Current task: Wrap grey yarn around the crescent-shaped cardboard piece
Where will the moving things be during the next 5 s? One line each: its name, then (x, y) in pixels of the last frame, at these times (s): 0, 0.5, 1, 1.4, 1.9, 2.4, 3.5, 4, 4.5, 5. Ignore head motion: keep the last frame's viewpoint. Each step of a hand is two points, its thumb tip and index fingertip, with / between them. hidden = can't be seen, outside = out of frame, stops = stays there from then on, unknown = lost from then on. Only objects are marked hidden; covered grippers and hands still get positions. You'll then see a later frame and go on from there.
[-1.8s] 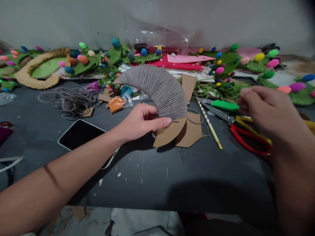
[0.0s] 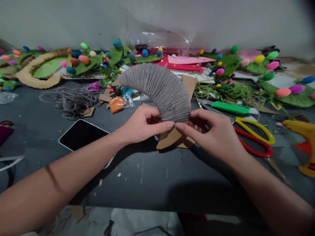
right hand: (178, 126)/(185, 127) (179, 122)/(187, 127) (177, 122)/(189, 128) (178, 121)/(190, 129) (211, 99)/(215, 117) (183, 116)/(190, 117) (201, 102)/(207, 120) (189, 116)/(189, 120) (229, 90)/(229, 113) (184, 116)/(184, 108)

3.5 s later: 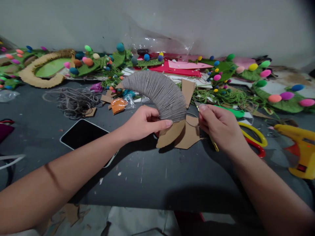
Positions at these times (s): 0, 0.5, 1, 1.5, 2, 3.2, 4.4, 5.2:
yarn-wrapped cardboard crescent: (167, 94) (168, 94) (167, 94) (170, 95) (173, 98) (171, 98) (168, 96) (158, 83)
left hand: (173, 125)/(160, 131) (173, 125)/(162, 131) (173, 125)/(160, 131) (177, 131)/(169, 134) (177, 135)/(168, 138) (174, 131)/(166, 134) (171, 125)/(163, 131) (168, 116)/(150, 119)
right hand: (199, 106)/(204, 123) (187, 118)/(188, 122) (225, 95)/(225, 116) (182, 118)/(183, 110) (192, 109)/(191, 112) (256, 87)/(254, 93) (230, 111)/(231, 117) (232, 123)/(231, 133)

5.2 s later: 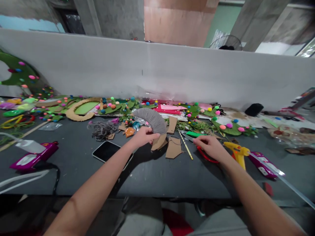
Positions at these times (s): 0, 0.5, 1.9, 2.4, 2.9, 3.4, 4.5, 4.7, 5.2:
yarn-wrapped cardboard crescent: (156, 121) (150, 120) (161, 124) (161, 125) (160, 125) (161, 130) (164, 130) stops
left hand: (162, 136)/(152, 138) (157, 134)/(151, 138) (164, 144)/(154, 146) (164, 145)/(155, 147) (163, 144)/(153, 146) (164, 148)/(159, 149) (165, 151)/(163, 151) stops
right hand: (193, 139)/(196, 146) (198, 142)/(201, 147) (212, 134)/(211, 137) (192, 143)/(189, 141) (189, 140)/(188, 137) (194, 136)/(194, 140) (195, 137)/(195, 141) (194, 136)/(197, 144) (195, 137)/(194, 139)

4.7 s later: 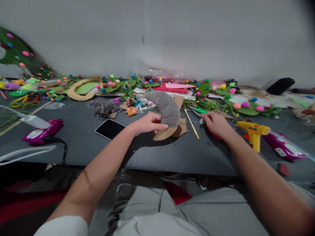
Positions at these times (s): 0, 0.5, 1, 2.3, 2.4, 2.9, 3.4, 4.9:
yarn-wrapped cardboard crescent: (167, 106) (168, 106) (174, 109) (164, 99) (164, 99) (162, 100) (164, 101) (175, 107)
red and yellow handled scissors: (202, 117) (202, 117) (202, 117) (208, 122) (209, 118) (195, 118) (193, 118) (202, 109)
left hand: (168, 127)/(166, 129) (170, 127)/(167, 128) (176, 129)/(170, 132) (152, 107)/(156, 100) (151, 107)/(157, 100) (153, 107)/(157, 101) (154, 109)/(159, 102) (160, 115)/(169, 111)
right hand: (201, 115)/(204, 123) (202, 116)/(202, 118) (182, 123)/(178, 119) (213, 131)/(219, 129) (213, 127)/(220, 127) (196, 129)/(205, 124) (195, 129)/(203, 126) (191, 120)/(199, 123)

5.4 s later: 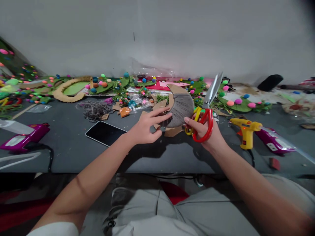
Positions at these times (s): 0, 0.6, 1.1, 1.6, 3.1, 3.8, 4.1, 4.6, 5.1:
yarn-wrapped cardboard crescent: (181, 108) (176, 99) (172, 102) (173, 104) (167, 105) (165, 101) stops
red and yellow handled scissors: (207, 106) (201, 106) (204, 110) (197, 111) (197, 109) (196, 110) (197, 110) stops
left hand: (160, 128)/(174, 115) (160, 121)/(161, 111) (157, 119)/(157, 109) (158, 120)/(158, 110) (155, 114)/(157, 109) (156, 118)/(164, 112) stops
right hand: (185, 118)/(192, 118) (185, 120)/(195, 119) (202, 120)/(211, 114) (197, 120)/(207, 114) (203, 120)/(208, 112) (202, 120)/(206, 115) (203, 120)/(208, 116) (204, 118)/(210, 115) (204, 119)/(212, 118)

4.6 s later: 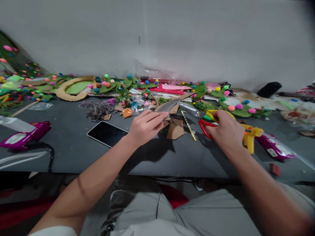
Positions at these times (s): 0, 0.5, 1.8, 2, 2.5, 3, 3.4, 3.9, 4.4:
yarn-wrapped cardboard crescent: (170, 105) (171, 105) (172, 108) (172, 108) (170, 111) (172, 107) (183, 109) (171, 121) (169, 121)
red and yellow handled scissors: (201, 115) (202, 115) (201, 115) (201, 115) (200, 115) (215, 109) (219, 106) (208, 107) (219, 110)
left hand: (161, 120)/(169, 116) (160, 120)/(169, 115) (160, 118)/(164, 114) (161, 119)/(165, 113) (160, 118)/(167, 114) (159, 117)/(165, 113) (164, 133)/(177, 130) (171, 120)/(168, 114) (167, 118)/(165, 113)
right hand: (207, 122)/(212, 120) (206, 123)/(215, 122) (207, 121)/(211, 118) (207, 121)/(211, 120) (208, 122)/(212, 123) (204, 114)/(212, 120) (204, 113)/(208, 116) (193, 113)/(193, 115) (194, 115)/(203, 119)

